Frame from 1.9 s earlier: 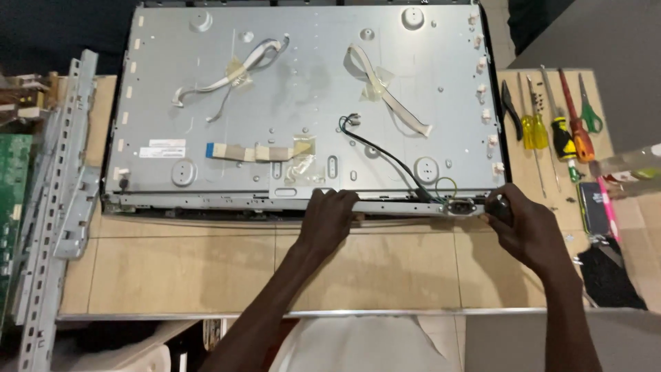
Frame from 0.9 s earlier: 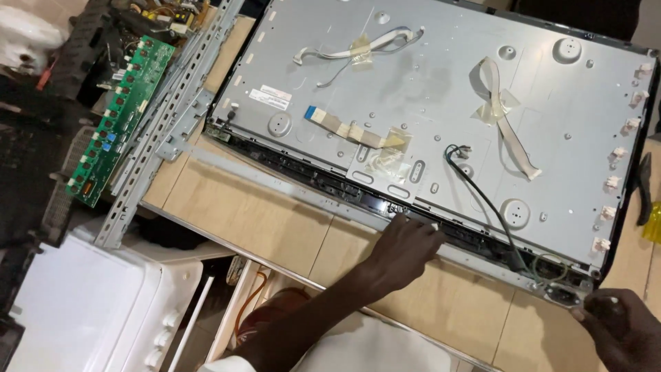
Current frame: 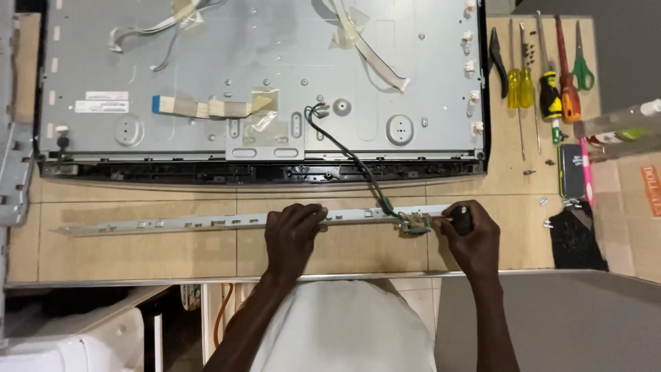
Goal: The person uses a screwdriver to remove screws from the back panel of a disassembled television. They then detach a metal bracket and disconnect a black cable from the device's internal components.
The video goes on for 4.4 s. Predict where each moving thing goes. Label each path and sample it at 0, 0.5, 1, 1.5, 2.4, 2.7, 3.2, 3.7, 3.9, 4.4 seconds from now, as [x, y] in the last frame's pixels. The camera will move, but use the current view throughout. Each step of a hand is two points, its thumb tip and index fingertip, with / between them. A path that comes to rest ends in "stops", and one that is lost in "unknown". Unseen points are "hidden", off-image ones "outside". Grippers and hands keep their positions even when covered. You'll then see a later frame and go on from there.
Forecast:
long silver metal bracket: [262, 220] [261, 220] [258, 222] [257, 207] [259, 208] [258, 206] [264, 206] [261, 205] stops
black cable with power socket: [368, 174] [367, 173] [371, 173] [364, 168] [368, 169] [369, 168] [372, 170] [378, 164] [373, 164] [369, 160]
black-handled screwdriver: [461, 219] [455, 217] [456, 218] [454, 215] [432, 219] [439, 213] [444, 216] [458, 211] stops
left hand: [326, 222]/[325, 215] [330, 220]/[330, 214] [329, 229]/[334, 216] [388, 219]/[389, 206] [390, 225]/[395, 211] [390, 224]/[391, 205] [387, 221]/[394, 214] [387, 222]/[390, 216] [388, 221]/[389, 211] [379, 209]/[386, 196]
right hand: [437, 220]/[447, 213] [429, 218]/[442, 211] [440, 229]/[445, 215] [430, 228]/[439, 214] [417, 230]/[416, 204] [420, 223]/[421, 202] [425, 225]/[424, 206] [433, 216]/[432, 199] stops

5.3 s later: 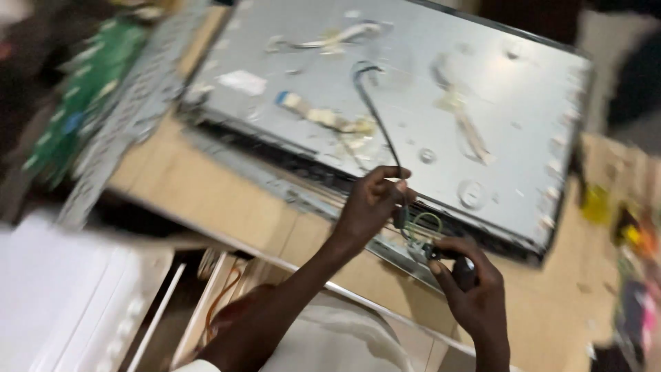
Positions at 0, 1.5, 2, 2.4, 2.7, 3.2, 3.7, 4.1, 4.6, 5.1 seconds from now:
long silver metal bracket: [315, 204] [293, 201] [301, 205] [301, 202] [299, 201] [296, 199] [289, 197] [285, 195] [289, 197] [283, 196]
black cable with power socket: [397, 165] [67, 61] [84, 49] [73, 57] [73, 63] [140, 108] [159, 135] [165, 134] [166, 128] [155, 126]
black-handled screwdriver: [464, 272] [279, 187] [291, 187] [288, 187] [285, 188] [279, 188] [265, 187] [261, 185] [269, 189] [261, 192]
left hand: [406, 182]/[410, 177] [60, 69]/[68, 56] [65, 63]/[76, 51] [59, 70]/[72, 59] [54, 72]/[65, 59] [115, 125]/[126, 110] [130, 150]/[146, 138] [148, 154]/[147, 140] [146, 148]/[140, 136] [137, 147]/[134, 138]
right hand: [433, 262]/[436, 249] [262, 191]/[260, 176] [273, 187]/[279, 177] [271, 189]/[274, 177] [268, 190]/[272, 181] [264, 193]/[264, 181] [251, 195]/[253, 182] [247, 192]/[248, 181] [253, 197]/[256, 185] [246, 201]/[248, 189]

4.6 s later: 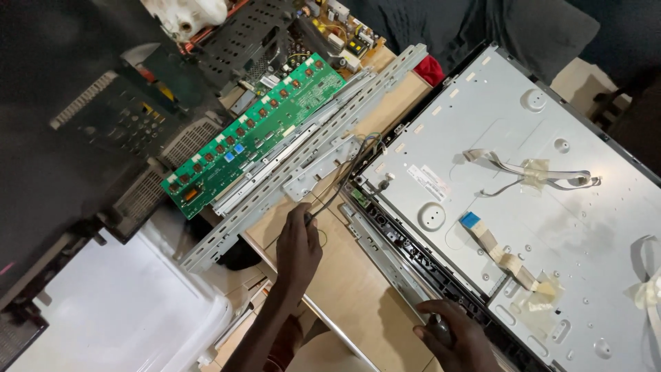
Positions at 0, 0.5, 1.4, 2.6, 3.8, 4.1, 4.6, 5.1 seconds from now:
long silver metal bracket: [426, 315] [422, 313] [423, 313] [419, 302] stops
black-handled screwdriver: [439, 329] [428, 327] [428, 328] [424, 322] [440, 306] [439, 288] [429, 253] [431, 244]
long green circuit board: [254, 134] [254, 134] [254, 134] [255, 127] [269, 108] [274, 117] stops
left hand: [313, 223]/[309, 206] [309, 223]/[306, 209] [323, 225]/[326, 214] [246, 177]/[217, 132] [252, 168]/[224, 129] [261, 170]/[236, 136] [265, 169]/[244, 137] [267, 171]/[246, 134]
right hand: [418, 329]/[417, 309] [407, 329]/[408, 312] [406, 331]/[408, 314] [402, 326]/[402, 309] [419, 309]/[421, 290] [418, 289]/[421, 284] [409, 255]/[414, 249] [412, 248]/[421, 240]

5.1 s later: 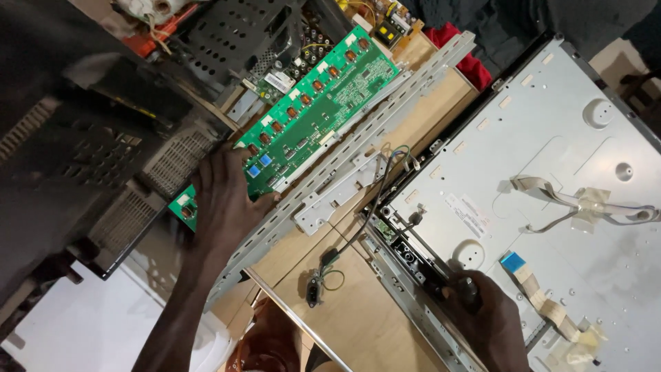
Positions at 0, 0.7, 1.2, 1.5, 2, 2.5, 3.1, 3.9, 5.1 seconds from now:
long green circuit board: [288, 130] [286, 137] [284, 140] [284, 140] [284, 140] [284, 140] [284, 140] [284, 140] [281, 146]
left hand: [275, 200]/[248, 158] [274, 192]/[254, 155] [383, 215]/[381, 186] [400, 223]/[411, 195] [383, 238]/[411, 199] [379, 238]/[408, 215] [322, 360]/[308, 313] [188, 251]/[173, 232] [178, 221]/[181, 221]

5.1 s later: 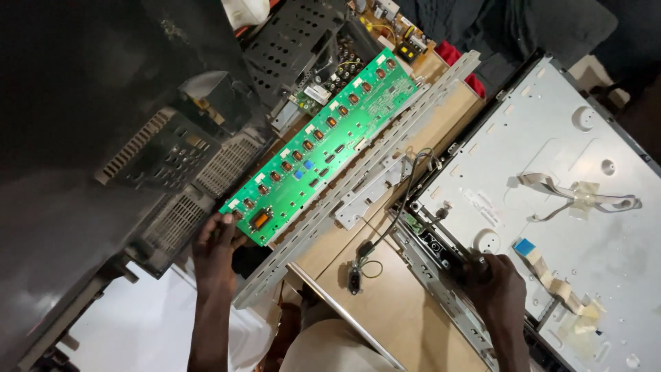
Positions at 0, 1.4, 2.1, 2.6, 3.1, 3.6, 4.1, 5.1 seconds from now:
long silver metal bracket: [460, 315] [460, 315] [466, 350] [453, 342] [464, 346] [471, 360] [503, 335] [526, 327]
black-handled screwdriver: [476, 269] [532, 333] outside outside outside outside outside outside
long green circuit board: [320, 148] [339, 136] [325, 148] stops
left hand: [229, 218]/[230, 218] [335, 197]/[309, 178] [488, 362]/[494, 342] outside/[474, 362] [459, 351]/[482, 343] [453, 342]/[473, 338] [507, 330]/[530, 335] [506, 310]/[526, 310]
right hand: [468, 270]/[474, 259] [519, 331]/[533, 344] outside outside outside outside outside outside

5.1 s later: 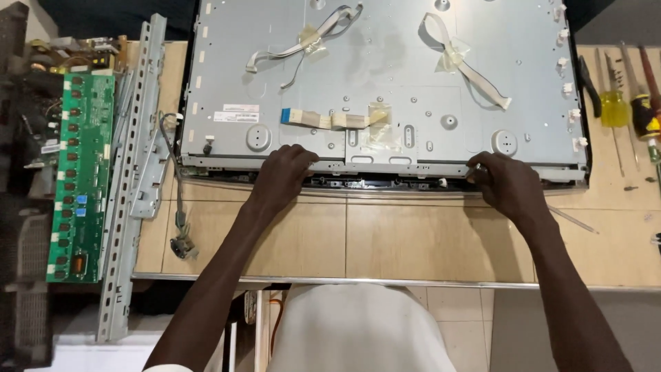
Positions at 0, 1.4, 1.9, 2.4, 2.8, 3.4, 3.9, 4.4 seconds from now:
long silver metal bracket: [382, 168] [111, 209] [103, 186] [119, 183] [119, 185] [123, 184] [128, 183] [112, 187]
black-handled screwdriver: [479, 175] [306, 112] [340, 161] [359, 173] [359, 169] [354, 170] [354, 152] [129, 119]
left hand: [308, 172]/[316, 160] [94, 253]/[86, 252] [91, 226]/[77, 227] [110, 223]/[99, 223] [113, 227]/[95, 221] [115, 229]/[98, 224] [120, 230]/[103, 223] [175, 185]/[165, 168]
right hand: [481, 180]/[473, 166] [283, 116]/[276, 93] [317, 164]/[321, 152] [346, 179]/[339, 157] [335, 166]/[342, 158] [326, 169]/[341, 152] [332, 150]/[341, 147] [113, 137]/[130, 106]

